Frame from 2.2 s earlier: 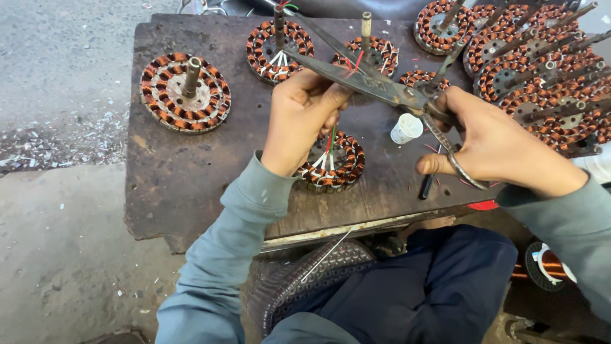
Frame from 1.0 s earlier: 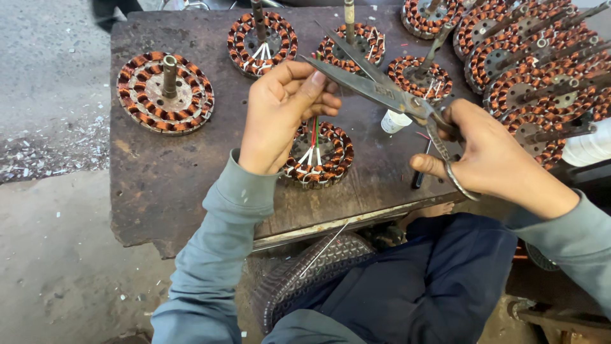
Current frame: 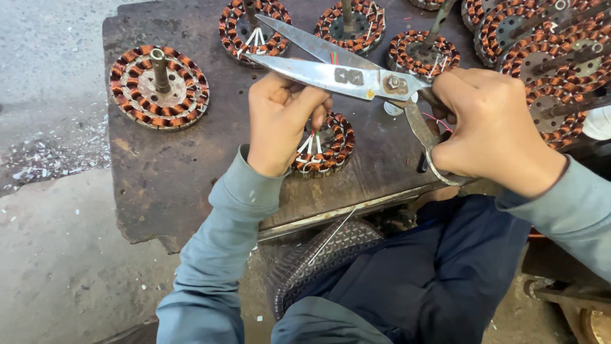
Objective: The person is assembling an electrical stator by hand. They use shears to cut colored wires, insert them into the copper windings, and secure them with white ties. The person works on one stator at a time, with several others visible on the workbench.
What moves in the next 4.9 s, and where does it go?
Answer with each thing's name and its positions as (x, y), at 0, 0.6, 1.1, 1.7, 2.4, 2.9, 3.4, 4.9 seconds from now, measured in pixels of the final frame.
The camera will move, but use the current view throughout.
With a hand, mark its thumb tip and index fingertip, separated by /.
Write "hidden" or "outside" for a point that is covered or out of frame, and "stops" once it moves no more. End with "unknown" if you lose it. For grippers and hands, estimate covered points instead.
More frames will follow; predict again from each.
large metal shears: (391, 85) (388, 91) (426, 83) (406, 91) (392, 93) (406, 73) (414, 303) (384, 312)
red and green lead wires: (313, 126) (318, 129) (316, 125) (321, 127) (321, 127) (321, 122) (321, 123) (371, 142)
left hand: (325, 88)/(325, 83) (329, 91)/(332, 82) (326, 81)/(323, 70) (330, 98)/(324, 78) (333, 96)/(334, 79) (337, 86)/(338, 72) (335, 81)/(340, 70) (359, 145)/(364, 142)
right hand: (444, 135)/(456, 109) (391, 151)/(432, 111) (408, 152)/(467, 109) (401, 155)/(458, 101) (425, 142)/(446, 107) (423, 130)/(451, 120) (469, 340)/(457, 308) (378, 147)/(382, 130)

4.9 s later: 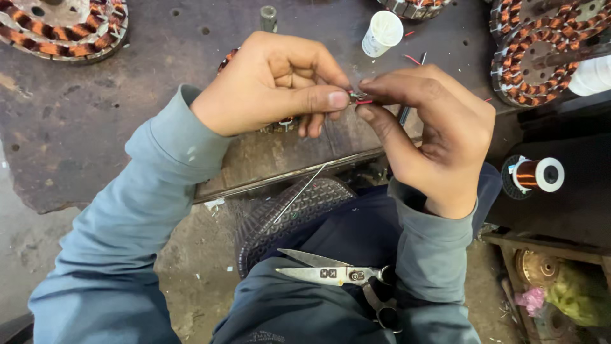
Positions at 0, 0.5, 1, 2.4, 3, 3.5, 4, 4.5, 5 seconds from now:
red and green lead wires: (355, 98) (339, 101) (348, 86) hidden (353, 94) (353, 89) (352, 86) (351, 79) hidden
left hand: (339, 102)/(346, 97) (313, 100)/(319, 94) (327, 88)/(327, 75) (297, 71)/(301, 60) (340, 90)/(344, 72) (337, 83)/(331, 75) (342, 93)/(345, 74) (344, 79)/(341, 66) (319, 82)/(321, 60)
right hand: (363, 106)/(372, 84) (382, 116)/(387, 89) (372, 95)/(375, 99) (363, 106)/(380, 60) (370, 90)/(352, 94) (362, 96)/(374, 79) (372, 88)/(366, 99) (363, 91)/(377, 81) (354, 90)/(344, 78)

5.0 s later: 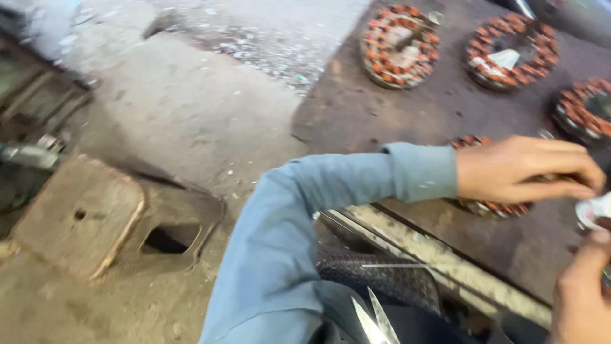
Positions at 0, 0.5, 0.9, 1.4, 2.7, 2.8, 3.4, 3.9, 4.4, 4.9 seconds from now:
red and green lead wires: hidden hidden hidden hidden (586, 212) (586, 214) (579, 207) (562, 212) (567, 180) (561, 188)
left hand: (585, 205)/(601, 193) (576, 207)/(590, 197) (580, 203)/(585, 193) (593, 219)/outside (601, 209)/(609, 200) (601, 210)/outside (597, 207)/(608, 198) (595, 212)/outside outside outside/(610, 138)
right hand: (595, 234)/(587, 218) (589, 240)/(589, 225) (576, 229)/(570, 222) outside/(583, 223) outside outside outside (571, 241)/(581, 242) outside outside

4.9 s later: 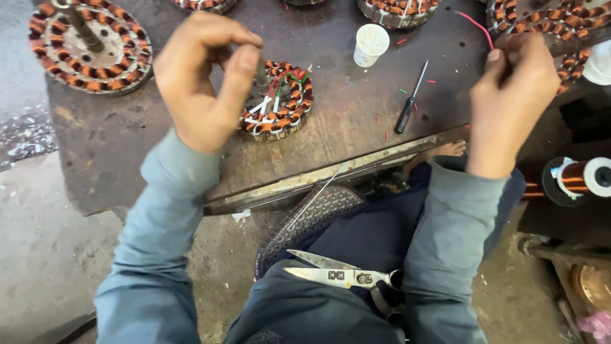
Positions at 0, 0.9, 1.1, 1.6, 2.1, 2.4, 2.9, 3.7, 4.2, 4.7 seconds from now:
short red wire: (485, 33) (333, 149) (291, 175) (338, 92) (254, 24) (260, 36) (251, 59) (296, 53) (291, 42) (289, 41)
left hand: (251, 46)/(245, 38) (193, 160)/(200, 155) (244, 173)/(243, 169) (172, 143)/(163, 135) (249, 164)/(225, 137) (252, 164)/(230, 136) (253, 166)/(230, 135) (260, 167)/(216, 124) (262, 165)/(215, 125) unknown
right hand: (492, 57)/(497, 52) (354, 156)/(348, 152) (324, 181)/(318, 175) (371, 120)/(366, 106) (320, 41)/(284, 32) (316, 50)/(284, 44) (296, 65)/(271, 59) (314, 64)/(303, 58) (319, 45)/(308, 34) (316, 42)/(306, 31)

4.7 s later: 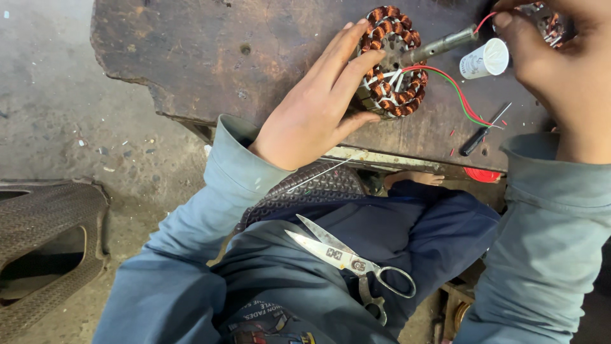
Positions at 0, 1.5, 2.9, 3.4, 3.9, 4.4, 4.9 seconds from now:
copper-wound stator with shaft: hidden (396, 65) (396, 67) (394, 68) (398, 73) (384, 72) (367, 69)
short red wire: (487, 18) (483, 31) (510, 63) (480, 56) hidden hidden hidden
right hand: (514, 36)/(516, 20) (512, 46)/(509, 35) (499, 67)/(503, 68) (503, 71)/(503, 65) (495, 80)/(517, 66) (478, 96)/(497, 70) (465, 92)/(499, 57)

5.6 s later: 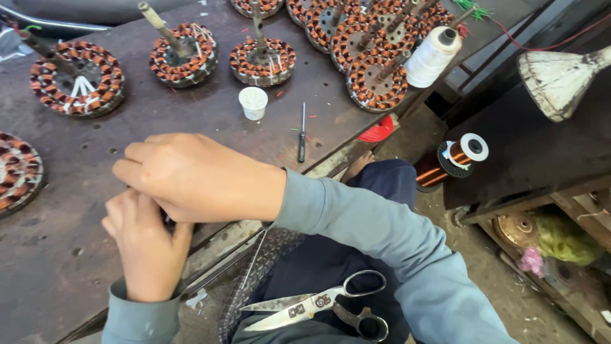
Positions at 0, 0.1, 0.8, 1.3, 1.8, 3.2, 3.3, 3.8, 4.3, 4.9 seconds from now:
copper-wound stator with shaft: (167, 218) (159, 213) (179, 178) stops
red and green lead wires: hidden hidden (219, 184) (199, 181) (198, 179) hidden hidden hidden hidden hidden
short red wire: hidden hidden (193, 170) (203, 166) (214, 159) (215, 141) (219, 134) (205, 147) (213, 137) (201, 145)
left hand: (191, 211)/(162, 197) (189, 209)/(164, 204) (161, 220)/(154, 206) (165, 218)/(155, 210) (171, 217)/(163, 210) (183, 198)/(167, 196) (184, 191)/(178, 193) (172, 219)/(172, 208) (182, 195)/(187, 210) (169, 221)/(165, 214)
right hand: (153, 198)/(143, 183) (149, 199)/(139, 185) (238, 208)/(220, 198) (226, 194)/(213, 186) (201, 199)/(200, 193) (187, 204)/(187, 196) (188, 204)/(189, 196) (191, 208)/(190, 199) (191, 209)/(189, 201) (186, 212)/(185, 204)

